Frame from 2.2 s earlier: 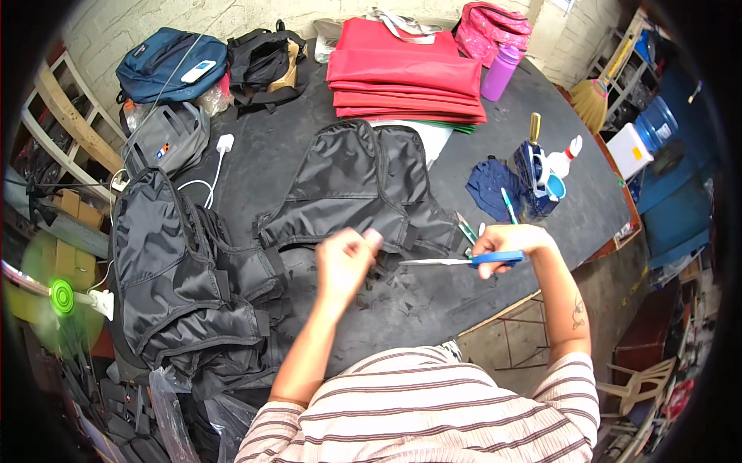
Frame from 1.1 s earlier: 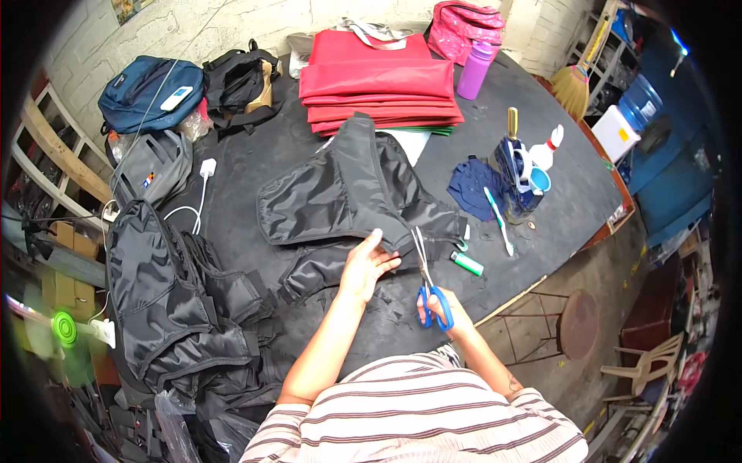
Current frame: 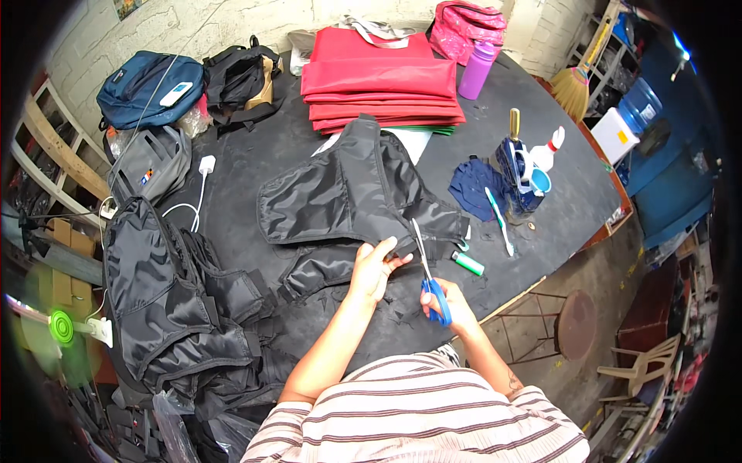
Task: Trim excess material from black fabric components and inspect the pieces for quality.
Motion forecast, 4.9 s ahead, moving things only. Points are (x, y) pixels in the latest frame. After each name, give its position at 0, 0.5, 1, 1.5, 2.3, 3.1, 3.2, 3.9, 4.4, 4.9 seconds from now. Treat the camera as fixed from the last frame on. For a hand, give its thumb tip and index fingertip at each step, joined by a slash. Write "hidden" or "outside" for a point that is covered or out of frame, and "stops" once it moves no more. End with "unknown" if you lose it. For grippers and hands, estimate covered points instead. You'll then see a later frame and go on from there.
blue-handled scissors: (429, 279) (439, 271) (453, 280) (443, 277) (417, 279) (470, 260) (465, 261) (440, 270) (466, 253) (430, 292)
black fabric panel: (343, 194) (344, 195) (339, 198) (337, 200) (334, 202) (251, 209) (183, 239) (159, 305) (159, 298) (159, 298)
black fabric panel: (414, 197) (414, 197) (414, 197) (414, 197) (414, 197) (414, 197) (414, 197) (414, 197) (414, 197) (345, 218)
left hand: (392, 239)/(396, 242) (388, 245)/(390, 247) (378, 264)/(379, 268) (372, 267)/(376, 269) (365, 269)/(371, 272) (191, 233)/(171, 214) (118, 269)/(100, 242) (188, 272)/(167, 249) (418, 276)/(428, 272) (384, 257)/(386, 253)
right hand: (419, 294)/(423, 299) (431, 281)/(431, 293) (459, 288)/(468, 301) (446, 286)/(467, 295) (419, 287)/(433, 298) (486, 256)/(468, 280) (481, 257)/(466, 281) (447, 273)/(438, 292) (471, 263)/(458, 277) (430, 313)/(429, 311)

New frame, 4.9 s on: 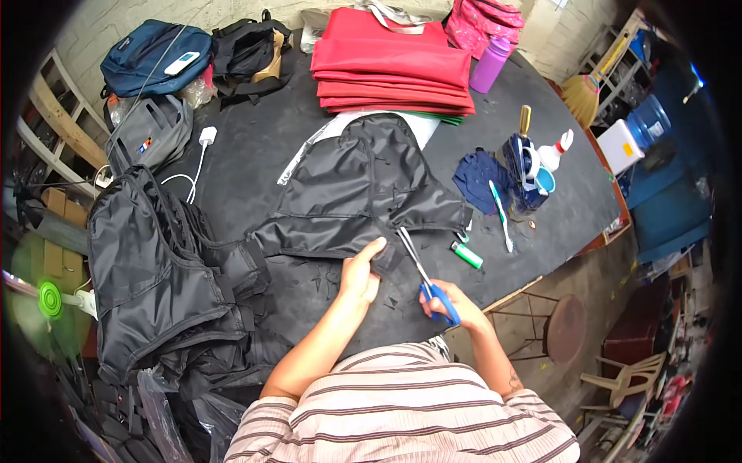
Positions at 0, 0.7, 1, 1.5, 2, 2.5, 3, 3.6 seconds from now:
blue-handled scissors: (427, 281) (414, 283) (417, 278) (450, 290) (432, 278) (430, 280) (459, 294) (425, 272)
black fabric panel: (345, 199) (343, 202) (342, 202) (339, 204) (338, 206) (338, 208) (339, 206) (332, 181)
left hand: (383, 242)/(385, 238) (377, 245)/(366, 228) (376, 246)/(374, 236) (383, 285)/(382, 287) (379, 283)/(384, 282) (379, 285)/(384, 286) (280, 206)/(262, 190) (352, 211)/(358, 217)
right hand: (426, 303)/(425, 302) (406, 302)/(413, 303) (408, 296)/(416, 299) (457, 305)/(473, 306) (439, 294)/(456, 292) (434, 295)/(453, 294) (467, 309)/(481, 308) (425, 280)/(420, 295)

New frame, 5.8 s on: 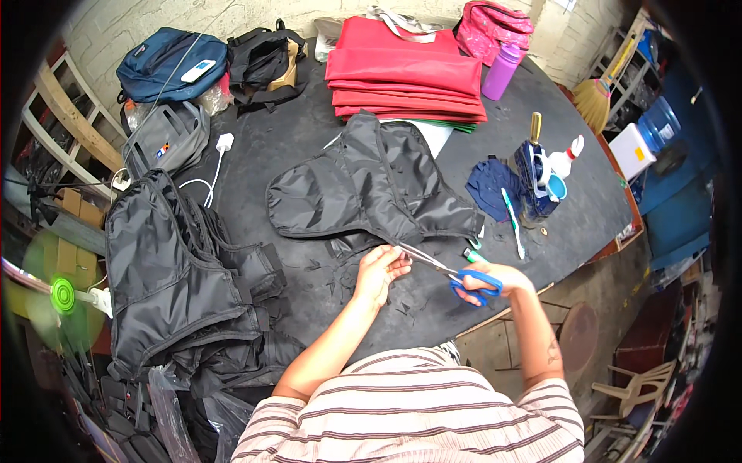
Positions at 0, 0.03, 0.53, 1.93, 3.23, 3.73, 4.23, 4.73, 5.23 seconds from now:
blue-handled scissors: (454, 275) (458, 274) (444, 259) (453, 261) (448, 260) (470, 254) (490, 252) (454, 272) (453, 275)
black fabric panel: (348, 189) (348, 189) (346, 190) (345, 187) (148, 294) (165, 275) stops
black fabric panel: (422, 183) (422, 183) (422, 183) (422, 183) (422, 183) (422, 183) (422, 183) (378, 190) (376, 192)
left hand: (396, 248)/(399, 252) (396, 249)/(399, 252) (390, 253)/(395, 255) (335, 216)/(349, 235) (178, 248)/(155, 221) (167, 221)/(145, 197) (430, 227)/(438, 236) (418, 234)/(427, 234) (426, 237)/(426, 241)
right hand: (460, 281)/(467, 297) (462, 281)/(469, 296) (450, 268)/(463, 275) (460, 274)/(470, 281) (454, 271)/(454, 284) (472, 265)/(467, 279) (495, 262)/(481, 274) (454, 282)/(450, 293) (447, 294)/(450, 295)

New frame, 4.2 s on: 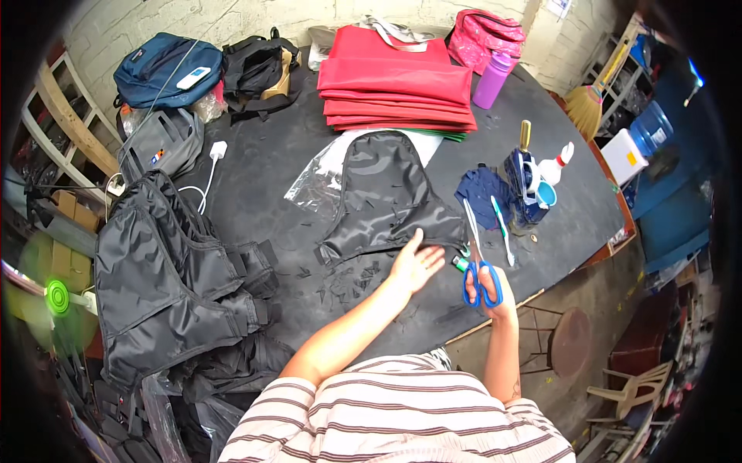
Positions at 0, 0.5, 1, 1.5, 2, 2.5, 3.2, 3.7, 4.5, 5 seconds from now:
blue-handled scissors: (478, 259) (443, 278) (441, 281) (442, 285) (467, 296) (452, 277) (472, 296) (436, 297) (426, 303) (425, 304)
black fabric panel: (385, 199) (367, 199) stops
left hand: (419, 235)/(427, 244) (407, 242)/(416, 242) (415, 245)/(415, 248) (413, 246)/(414, 248) (408, 279)/(411, 280) (408, 278)/(409, 278) (350, 223)/(348, 235) (345, 223)/(343, 232) (404, 254)/(404, 262) (406, 255)/(411, 263)
right hand: (482, 269)/(469, 281) (442, 289)/(439, 300) (435, 300)/(439, 302) (429, 298)/(438, 304) (474, 308)/(481, 317) (453, 293)/(472, 293) (473, 309)/(489, 308) (435, 305)/(434, 321) (421, 312)/(416, 324) (413, 312)/(412, 323)

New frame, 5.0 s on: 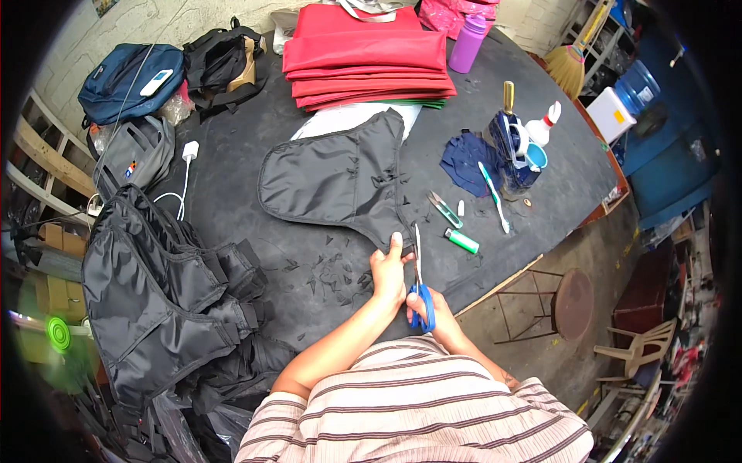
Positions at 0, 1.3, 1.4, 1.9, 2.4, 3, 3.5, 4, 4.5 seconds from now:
blue-handled scissors: (420, 285) (439, 279) (433, 277) (426, 276) (485, 215) (484, 201) (493, 206) stops
black fabric panel: (347, 181) (346, 182) (346, 182) (345, 182) (341, 179) (317, 130) (259, 141) (94, 266) (135, 284)
left hand: (395, 233)/(401, 241) (382, 259)/(385, 261) (381, 259)/(384, 260) (377, 260)/(382, 264) (310, 205)/(304, 214) (270, 187)/(268, 188) (193, 170)/(191, 177) (47, 305)/(44, 282) (81, 327)/(67, 278)
right hand: (409, 294)/(409, 304) (442, 289)/(454, 297) (437, 289)/(448, 295) (424, 288)/(438, 292) (477, 232)/(497, 228) (475, 215)/(491, 206) (450, 198)/(468, 184) (376, 214)/(382, 182) (375, 283)/(394, 233)

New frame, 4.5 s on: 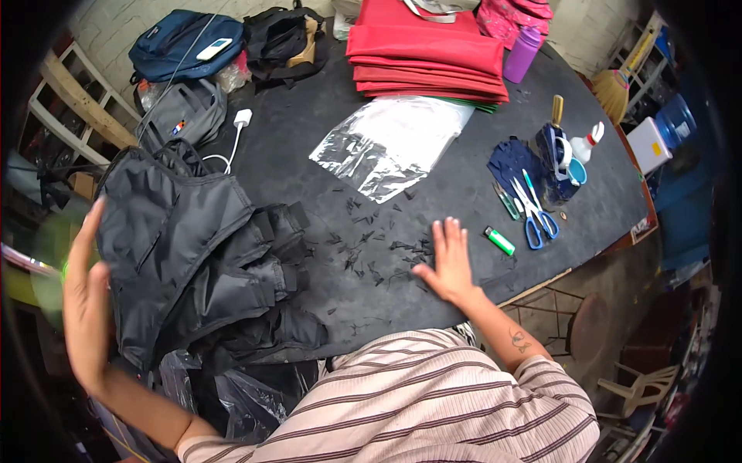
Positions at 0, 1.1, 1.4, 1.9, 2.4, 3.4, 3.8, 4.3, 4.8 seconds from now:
black fabric panel: (162, 237) (162, 237) (162, 237) (162, 237) (162, 237) (162, 237) (162, 237) (189, 243) (223, 239)
stack of black fabric panels: (215, 272) (215, 272) (215, 272) (215, 272) (215, 272) (215, 272) (215, 272) (215, 267) (254, 263)
black fabric scraps: (377, 249) (367, 271) (364, 289) hidden hidden hidden hidden hidden hidden
right hand: (413, 269)/(438, 224) (377, 239)/(379, 200) (354, 272)/(338, 242) (336, 282)/(328, 257) (519, 295)/(544, 287) (503, 298)/(529, 285) (368, 227)/(365, 198) (245, 195)/(229, 200) (308, 202)/(291, 200)

